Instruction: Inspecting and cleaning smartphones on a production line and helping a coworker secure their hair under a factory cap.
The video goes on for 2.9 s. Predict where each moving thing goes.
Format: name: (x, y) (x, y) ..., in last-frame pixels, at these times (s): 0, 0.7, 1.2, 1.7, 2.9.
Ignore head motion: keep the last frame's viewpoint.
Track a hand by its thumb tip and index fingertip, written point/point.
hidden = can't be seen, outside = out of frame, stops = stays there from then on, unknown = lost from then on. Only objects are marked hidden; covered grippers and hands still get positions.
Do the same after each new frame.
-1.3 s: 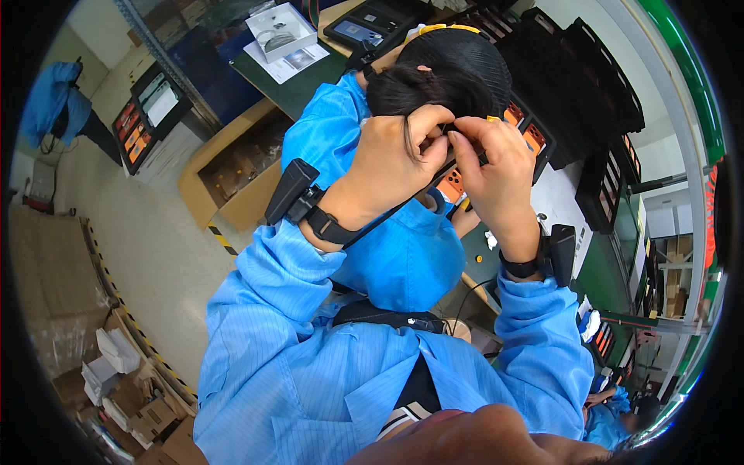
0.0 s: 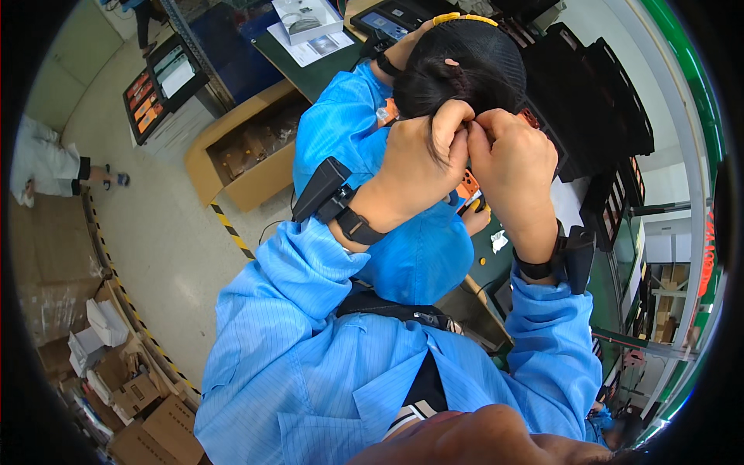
black cable: (467, 160) (434, 188) (441, 179) (446, 185) (468, 143)
left hand: (466, 134)/(471, 120) (458, 140)/(471, 124) (455, 131)/(468, 111) (454, 141)/(458, 128) (465, 146)/(466, 135)
right hand: (478, 129)/(485, 131) (482, 140)/(479, 137) (474, 142)/(475, 143) (472, 142)/(477, 138) (478, 146)/(482, 137)

